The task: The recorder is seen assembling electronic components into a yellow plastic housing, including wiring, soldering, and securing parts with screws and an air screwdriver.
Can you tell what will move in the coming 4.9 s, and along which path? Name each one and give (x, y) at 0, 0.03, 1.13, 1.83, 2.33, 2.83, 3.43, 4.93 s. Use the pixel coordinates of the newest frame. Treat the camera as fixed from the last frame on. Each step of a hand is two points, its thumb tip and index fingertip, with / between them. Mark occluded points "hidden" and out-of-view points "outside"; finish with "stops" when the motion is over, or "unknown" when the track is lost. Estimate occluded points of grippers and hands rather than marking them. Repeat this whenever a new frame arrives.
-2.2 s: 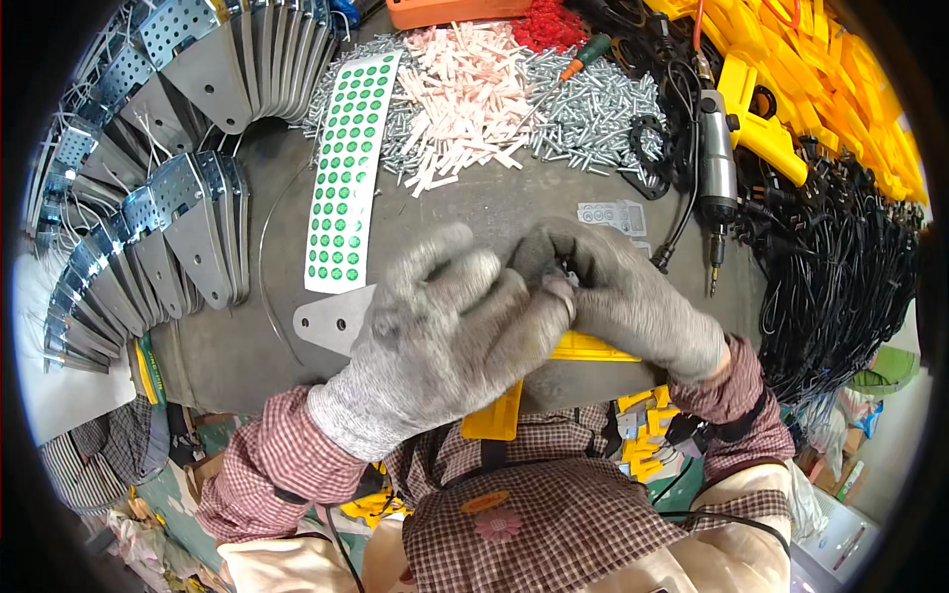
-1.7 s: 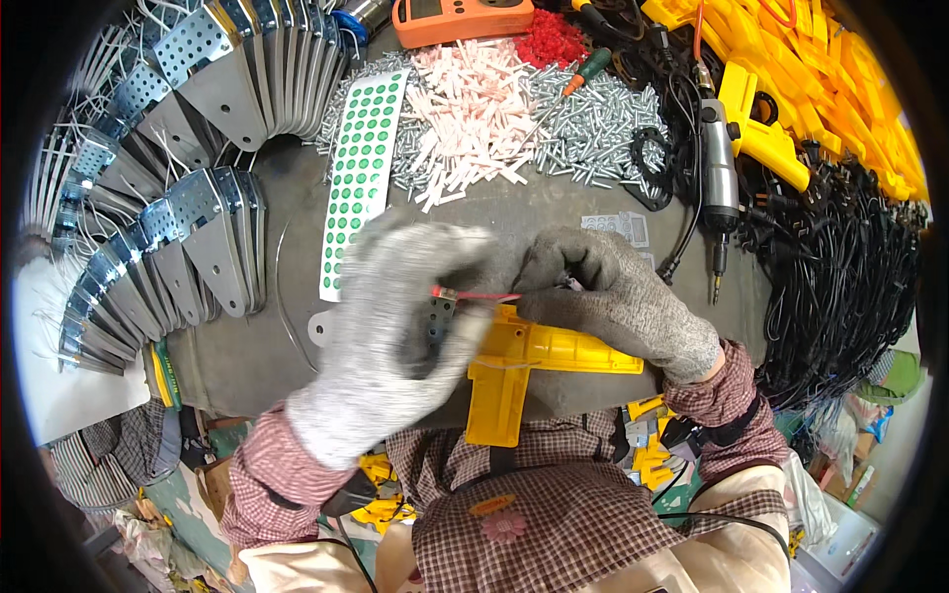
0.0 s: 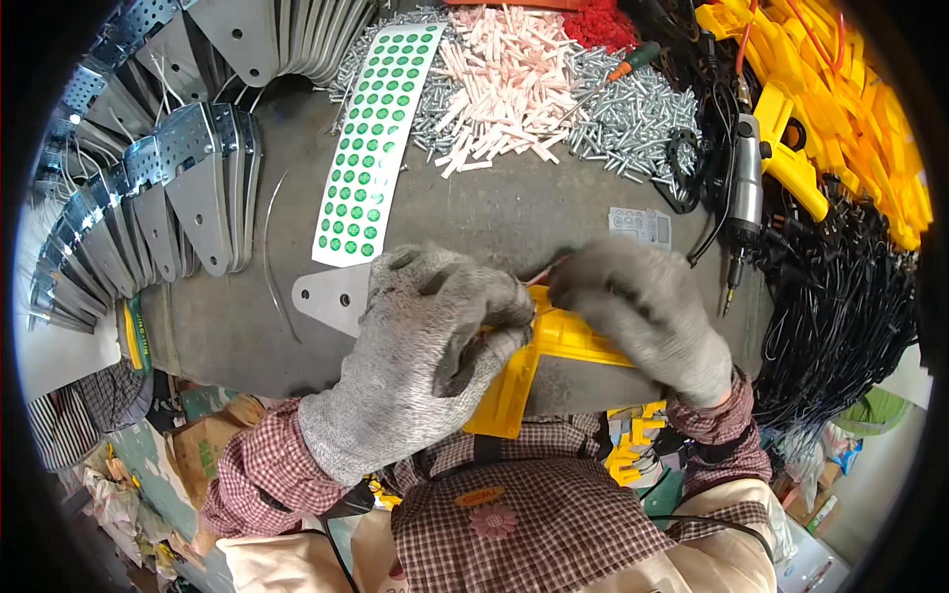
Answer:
black power cord: (704, 246) (706, 245) (683, 255) (676, 261) (683, 253) (676, 251) (653, 305) (653, 305)
black and orange soldering iron: outside outside outside outside outside outside outside (666, 143)
thin solder wire: (265, 252) (265, 252) (265, 252) (265, 252) (265, 252) (265, 252) hidden (396, 191)
left hand: (505, 344)/(518, 303) (505, 341)/(514, 300) (527, 351)/(509, 298) (513, 340)/(530, 294) (483, 300)/(501, 271) (492, 319)/(529, 281) (355, 329)/(394, 277) (502, 268)/(554, 218)
right hand: (575, 308)/(549, 273) (577, 302)/(552, 266) (531, 318)/(513, 273) (531, 335)/(529, 284) (534, 317)/(524, 272) (530, 314)/(515, 266) (622, 18)/outside (696, 69)/(663, 91)

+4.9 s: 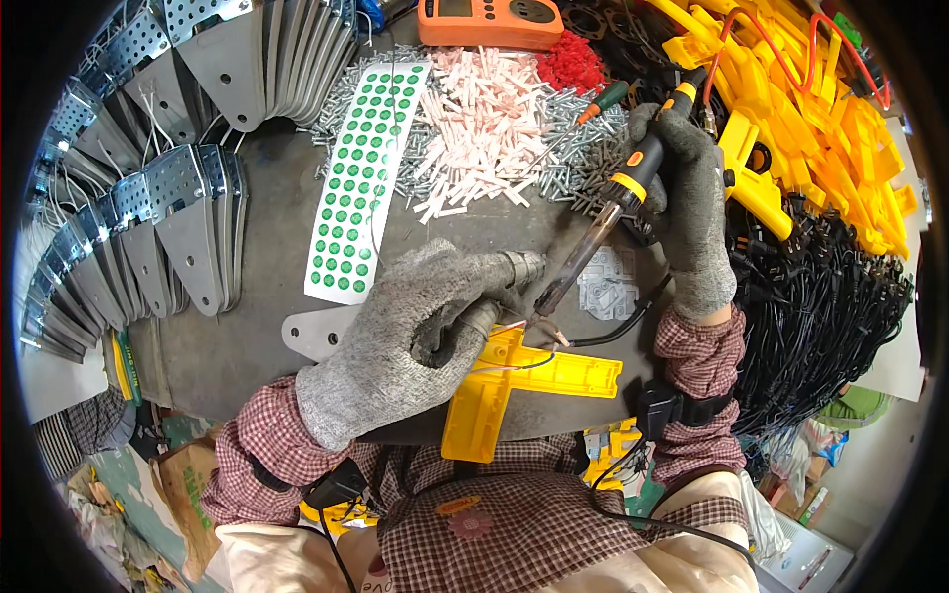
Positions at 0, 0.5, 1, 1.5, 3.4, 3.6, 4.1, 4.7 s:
black power cord: (615, 334) (615, 334) (615, 334) (615, 334) hidden (673, 269) (663, 288) (660, 297)
black and orange soldering iron: (630, 181) (630, 182) (632, 182) (628, 206) (589, 9) (610, 22) stops
thin solder wire: (378, 237) (377, 237) (362, 185) (371, 264) (257, 266) stops
left hand: (477, 308)/(524, 262) (482, 304)/(527, 263) (438, 311)/(478, 250) (456, 353)/(498, 307) (538, 367)/(546, 332) (575, 369)/(590, 341) (455, 348)/(469, 329) (448, 386)/(478, 353)
right hand: (662, 109)/(629, 131) (663, 108)/(632, 131) (669, 109)/(640, 127) (666, 123)/(629, 142) (595, 41)/(587, 6) (604, 309)/(594, 269) (558, 345)/(547, 332) (530, 296)/(525, 285)

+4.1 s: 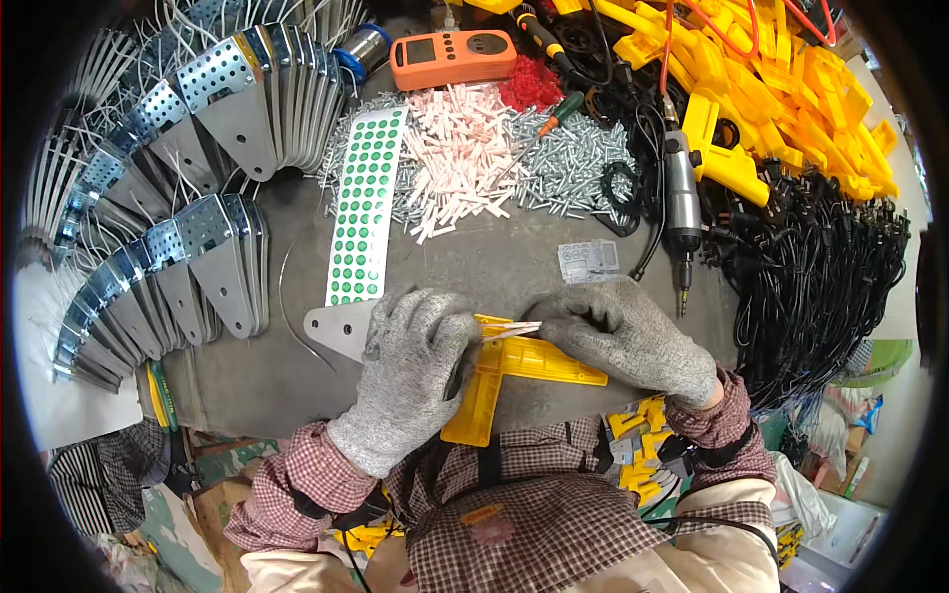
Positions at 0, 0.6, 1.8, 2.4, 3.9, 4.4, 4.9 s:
yellow housing with metal heating plate: (486, 356) (495, 369) (493, 367) (452, 314) (469, 318) (453, 312) (462, 311)
black power cord: (641, 270) (642, 280) (641, 288) (616, 263) hidden (566, 297) (623, 257)
small green and orange screwdriver: (560, 114) (560, 114) (560, 114) (585, 129) (568, 115) stops
left hand: (460, 350)/(468, 329) (458, 386)/(480, 352) (484, 387)/(503, 359) (474, 390)/(461, 342) (496, 364)/(493, 273) (460, 367)/(466, 338) (475, 367)/(480, 335)
right hand: (549, 335)/(541, 326) (521, 297)/(518, 289) (519, 289)/(521, 279) (628, 151)/(604, 121) (615, 282)/(609, 251) (602, 305)/(584, 278) (510, 316)/(488, 297)

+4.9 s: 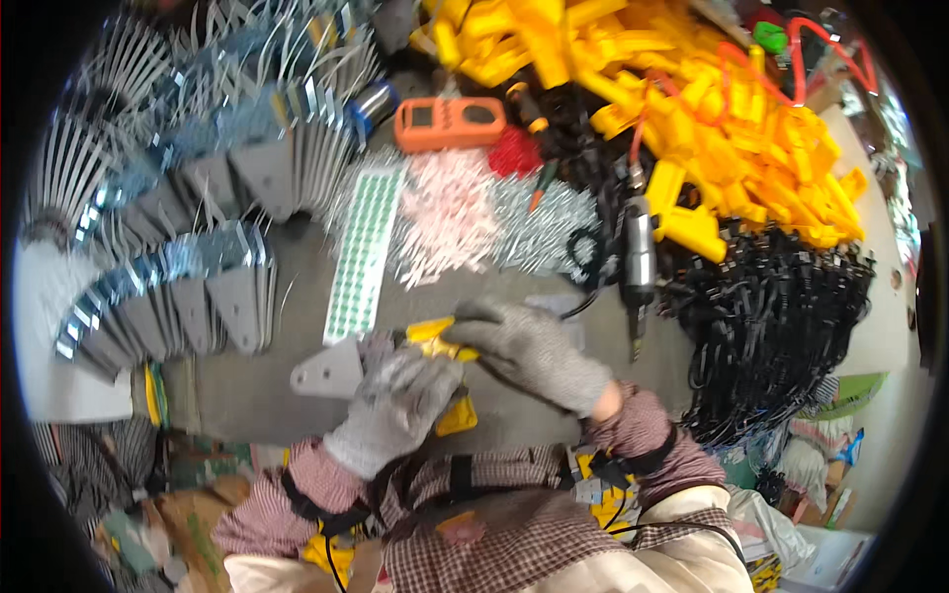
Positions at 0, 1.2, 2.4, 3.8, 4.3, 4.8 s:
yellow housing with metal heating plate: (437, 348) (436, 351) (406, 360) (403, 353) (398, 363) (398, 363)
yellow housing cover: hidden (683, 320) (441, 362) (440, 361) (433, 368) (433, 368)
sheet of green round stickers: (363, 252) (363, 252) (339, 221) (324, 252) (325, 235) (335, 241)
left hand: (447, 397)/(452, 370) (486, 440)/(455, 381) (374, 289)/(350, 281) (425, 445)/(427, 433) (375, 290)/(371, 278) (322, 348)/(289, 347)
right hand: (477, 355)/(459, 338) (616, 292)/(605, 280) (415, 269)/(413, 246) (477, 430)/(470, 411) (451, 332)/(434, 298) (409, 248)/(406, 229)

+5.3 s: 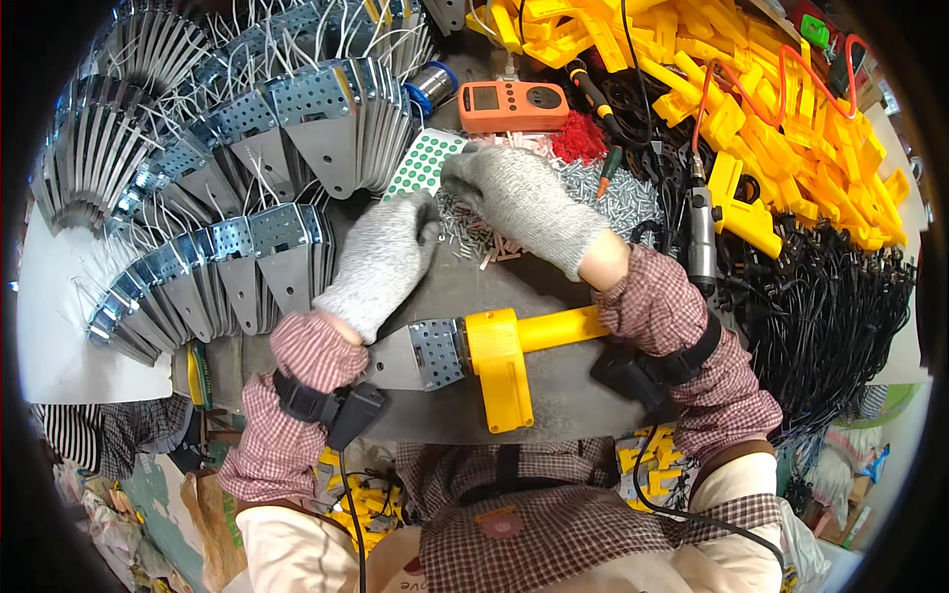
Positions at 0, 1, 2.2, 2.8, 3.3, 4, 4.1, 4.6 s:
yellow housing with metal heating plate: (464, 347) (481, 349) (463, 350) (463, 351) (499, 345) (474, 342) stops
yellow housing cover: (501, 353) (504, 377) (497, 355) (496, 356) (526, 355) (513, 371) stops
silver air screwdriver: (701, 237) (701, 237) (701, 237) (701, 237) (696, 231) (728, 326) (719, 327) (698, 323)
sheet of green round stickers: (411, 185) (398, 216) stops
left hand: (433, 228)/(429, 215) (568, 344)/(584, 314) (433, 258)/(450, 242) (486, 317)/(505, 292) (544, 358)/(556, 296) (580, 344)/(579, 297) (580, 346)/(582, 297) (574, 349)/(574, 304)
right hand: (456, 193)/(459, 184) (586, 354)/(585, 332) (583, 343)/(576, 311) (583, 344)/(575, 310) (681, 258)/(714, 215) (733, 354)/(709, 268) (726, 370)/(707, 279) (712, 377)/(696, 293)

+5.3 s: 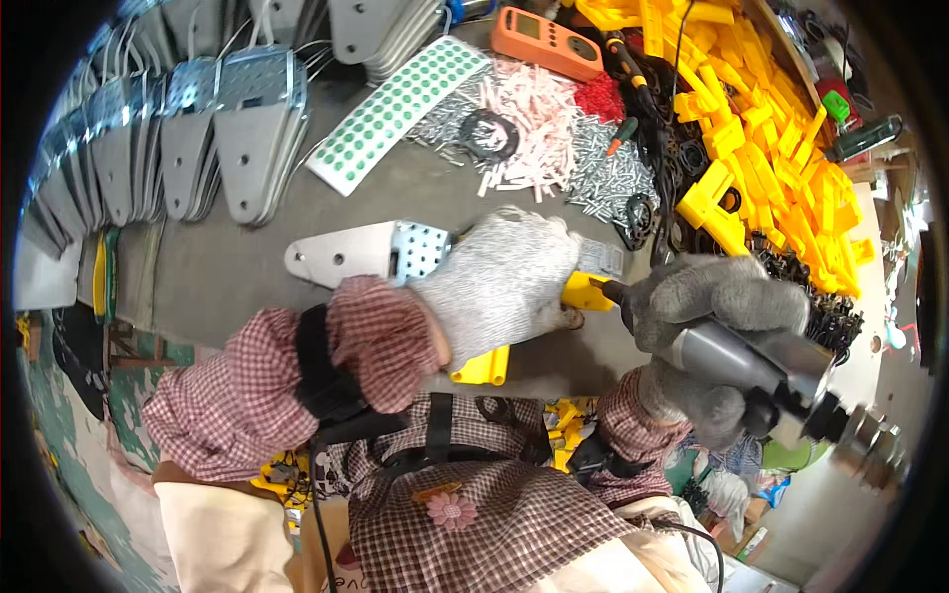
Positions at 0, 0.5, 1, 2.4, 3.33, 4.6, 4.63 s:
yellow housing with metal heating plate: (467, 274) (491, 258) (493, 260) (469, 287) (495, 335) (488, 338) (478, 330)
black power cord: (635, 259) (635, 259) (635, 259) (635, 259) (635, 259) (309, 339) (290, 351)
yellow housing cover: (497, 319) (522, 319) (523, 320) (495, 313) (532, 342) (459, 322) (452, 317)
silver air screwdriver: (734, 360) (666, 480) (655, 479) (678, 252) (666, 208) (726, 291) (726, 291)
left hand: (568, 312)/(559, 259) (575, 301)/(561, 270) (574, 289)/(566, 272) (488, 304)/(490, 244) (529, 339)/(541, 294) (379, 327)/(404, 352) (370, 344)/(406, 392)
right hand: (775, 308)/(726, 273) (643, 577)/(633, 507) (568, 567)/(550, 494) (620, 258)/(586, 152) (685, 160)/(690, 165) (664, 206)/(664, 182) (646, 217)/(642, 203)

